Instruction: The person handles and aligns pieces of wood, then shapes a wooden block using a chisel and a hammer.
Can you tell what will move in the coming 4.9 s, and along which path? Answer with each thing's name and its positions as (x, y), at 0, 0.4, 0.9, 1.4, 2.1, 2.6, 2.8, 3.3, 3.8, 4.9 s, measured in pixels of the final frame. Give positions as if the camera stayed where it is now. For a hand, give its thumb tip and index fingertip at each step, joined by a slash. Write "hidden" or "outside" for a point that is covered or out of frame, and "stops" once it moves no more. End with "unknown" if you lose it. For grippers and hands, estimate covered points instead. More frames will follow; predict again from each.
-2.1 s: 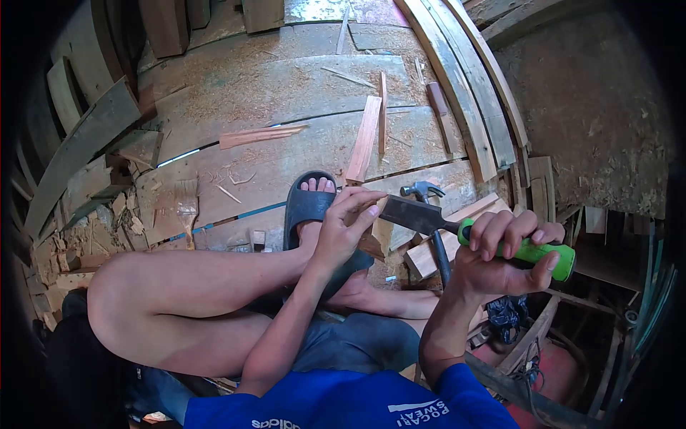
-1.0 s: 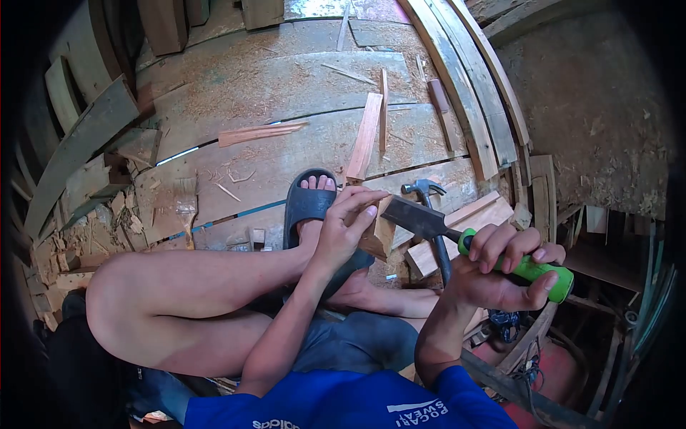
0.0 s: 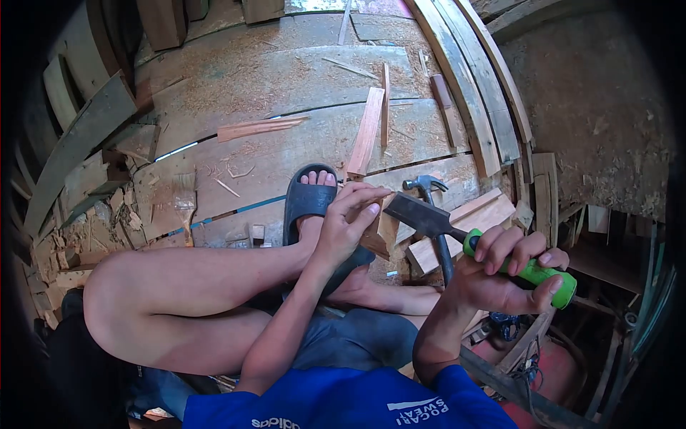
green-handled chisel: (478, 246) (480, 245) (479, 245) (480, 243) (480, 241) (480, 240) (479, 240) (478, 241) (476, 244) (493, 241)

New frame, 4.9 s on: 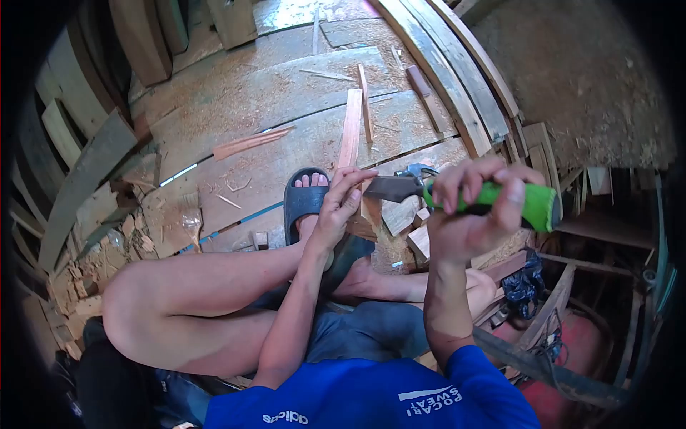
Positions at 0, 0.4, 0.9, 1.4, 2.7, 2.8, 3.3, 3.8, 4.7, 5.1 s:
green-handled chisel: (450, 195) (487, 187) (497, 185) (488, 178) (447, 190) (452, 191) (497, 175) (456, 153) (450, 153) (455, 162)
claw hammer: (416, 172) (416, 172) (416, 172) (416, 172) hidden hidden hidden (433, 210) (442, 221) (442, 221)
left hand: (363, 192)/(373, 175) (336, 155)/(348, 128) (513, 225)/(536, 171) (500, 214)/(513, 162) (353, 126)/(377, 140) (408, 122)/(421, 85) (512, 197)/(515, 171) (496, 170)/(471, 172) (488, 163)/(466, 167) (494, 179)/(471, 174)
right hand: (505, 182)/(507, 171) (474, 153)/(475, 152) (452, 156)/(467, 149) (434, 167)/(453, 165) (481, 158)/(491, 159) (478, 157)/(488, 160) (439, 197)/(466, 156) (432, 230)/(444, 216) (356, 200)/(361, 168) (358, 190)/(361, 169)

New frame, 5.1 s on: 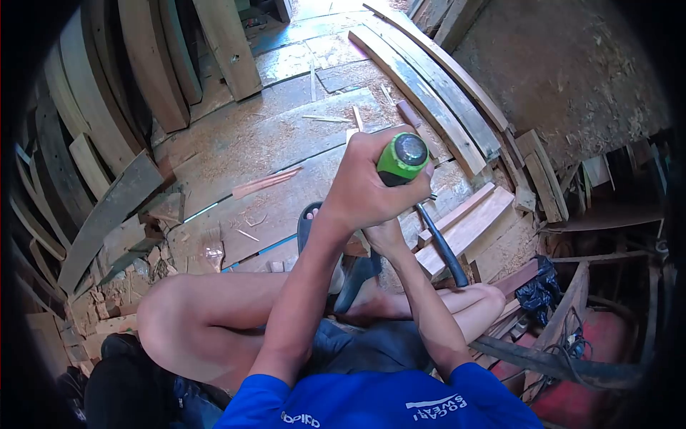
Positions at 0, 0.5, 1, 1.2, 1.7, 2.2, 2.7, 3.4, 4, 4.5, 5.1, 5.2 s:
green-handled chisel: (398, 166) (397, 162) (390, 159) (394, 161) (392, 163) (387, 151) (390, 150) (397, 154) (430, 171) (400, 151) (405, 153) (407, 152)
claw hammer: (435, 234) (435, 234) (435, 234) (435, 234) (435, 234) (432, 226) (514, 148) (572, 93) (504, 160) (554, 96) (555, 122) (635, 99)
left hand: (430, 173)/(413, 173) (442, 177)/(419, 171) (430, 170)/(407, 174) (432, 173)/(408, 177) (425, 170)/(403, 174) (421, 157)/(408, 163) (423, 156)/(407, 163) (428, 163)/(411, 168) (451, 168)/(442, 163) (432, 160)/(417, 162) stops
right hand: (354, 212)/(356, 195) (356, 217)/(354, 201) (357, 216)/(354, 199) (356, 216)/(354, 200) (385, 207)/(392, 180) (431, 238)/(436, 240) (505, 186)/(508, 180) (581, 141)/(596, 142) (529, 175)/(542, 174) (565, 144)/(576, 141) (571, 158)/(579, 160) (594, 145)/(599, 146)

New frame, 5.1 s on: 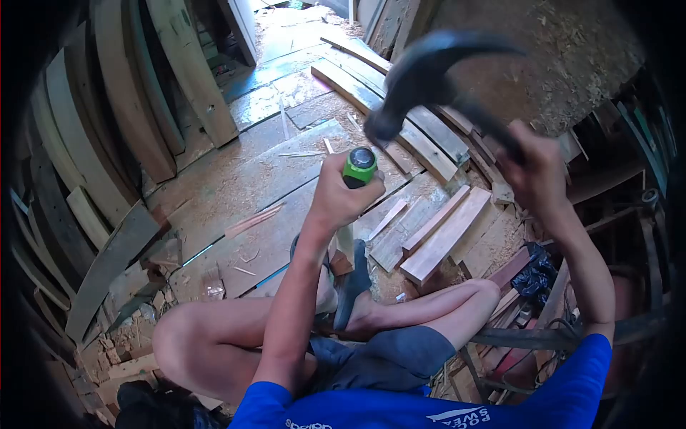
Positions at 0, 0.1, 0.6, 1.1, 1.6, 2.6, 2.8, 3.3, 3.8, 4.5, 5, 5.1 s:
green-handled chisel: (357, 174) (359, 173) (357, 174) (352, 177) (357, 180) (354, 188) (351, 190) (348, 188) (350, 192) (345, 198) stops
claw hammer: (477, 116) (551, 67) (474, 118) (445, 143) (501, 117) (446, 133) (425, 162) (482, 108) (470, 130) (422, 166) (410, 179) (418, 171)
left hand: (383, 172)/(374, 178) (380, 174)/(372, 180) (381, 174)/(371, 178) (374, 179)/(365, 182) (378, 186)/(368, 192) (374, 187)/(365, 191) (371, 190)/(362, 195) (365, 193)/(358, 195) (369, 197)/(358, 200) (365, 197)/(358, 186) (364, 203)/(352, 189) (362, 206)/(351, 190)
right hand: (505, 143)/(512, 141) (523, 123)/(529, 123) (505, 144)/(512, 142) (482, 154)/(489, 153) (479, 163)/(487, 159) (476, 164)/(484, 159) (467, 180)/(469, 178) (467, 162)/(471, 162) (460, 177)/(470, 172) (456, 180)/(460, 178) (447, 187)/(448, 182) (449, 188)/(451, 183)

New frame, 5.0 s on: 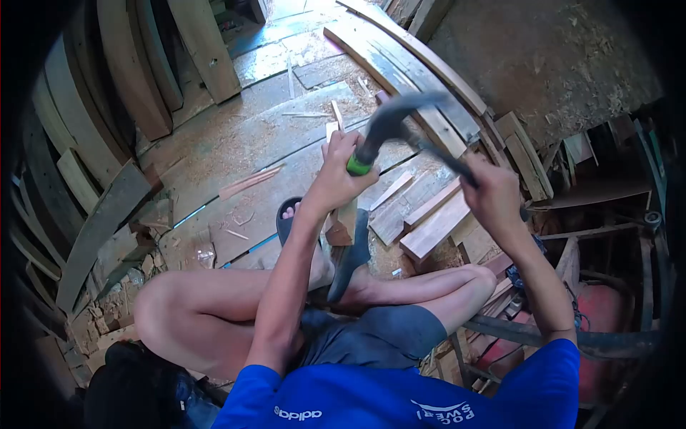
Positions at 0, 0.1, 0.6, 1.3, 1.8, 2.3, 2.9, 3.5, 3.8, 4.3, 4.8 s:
claw hammer: (435, 151) (444, 144) (469, 127) (416, 235) (398, 227) (398, 227) (399, 240) (465, 121) (449, 129) (496, 127) (427, 181)
wooden block: (342, 223) (342, 223) (342, 223) (342, 223) (360, 220) (358, 224) (349, 226) stops
left hand: (376, 172)/(364, 155) (374, 175)/(363, 156) (375, 179)/(379, 156) (386, 179)/(375, 179) (375, 173)/(369, 175) (379, 171)/(368, 175) (381, 167)/(370, 172) (377, 169)/(370, 170) (381, 171)/(371, 174) (379, 173)/(368, 169) (363, 194)/(362, 176)
right hand: (470, 166)/(471, 161) (471, 167)/(474, 162) (469, 162)/(474, 160) (414, 246)/(422, 240) (356, 234)/(361, 201) (354, 232)/(358, 203) (395, 244)/(404, 236) (468, 158)/(475, 109) (472, 164)/(469, 118) (492, 166)/(498, 124) (457, 209)/(451, 173)

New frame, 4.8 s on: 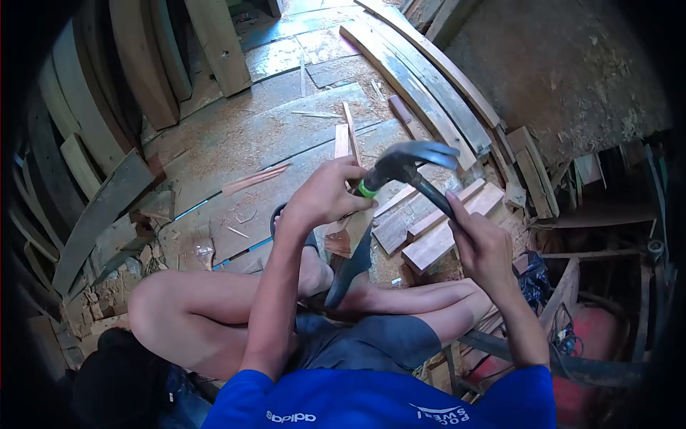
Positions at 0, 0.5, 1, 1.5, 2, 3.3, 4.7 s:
green-handled chisel: (366, 190) (362, 190) (360, 190) (341, 189) (306, 141) (420, 168) (410, 189)
claw hammer: (437, 199) (459, 197) (436, 204) (420, 212) (433, 253) (444, 258) (444, 258)
left hand: (369, 206)/(370, 187) (369, 207)/(368, 178) (357, 207)/(358, 182) (342, 202)/(340, 185) (318, 143)/(309, 130) (385, 160)/(391, 132) (349, 209)/(354, 201)
right hand: (464, 230)/(462, 193) (460, 224)/(466, 186) (446, 225)/(441, 193) (426, 231)/(426, 201) (429, 263)/(432, 258) (419, 189)/(429, 145) (461, 187)/(434, 162)

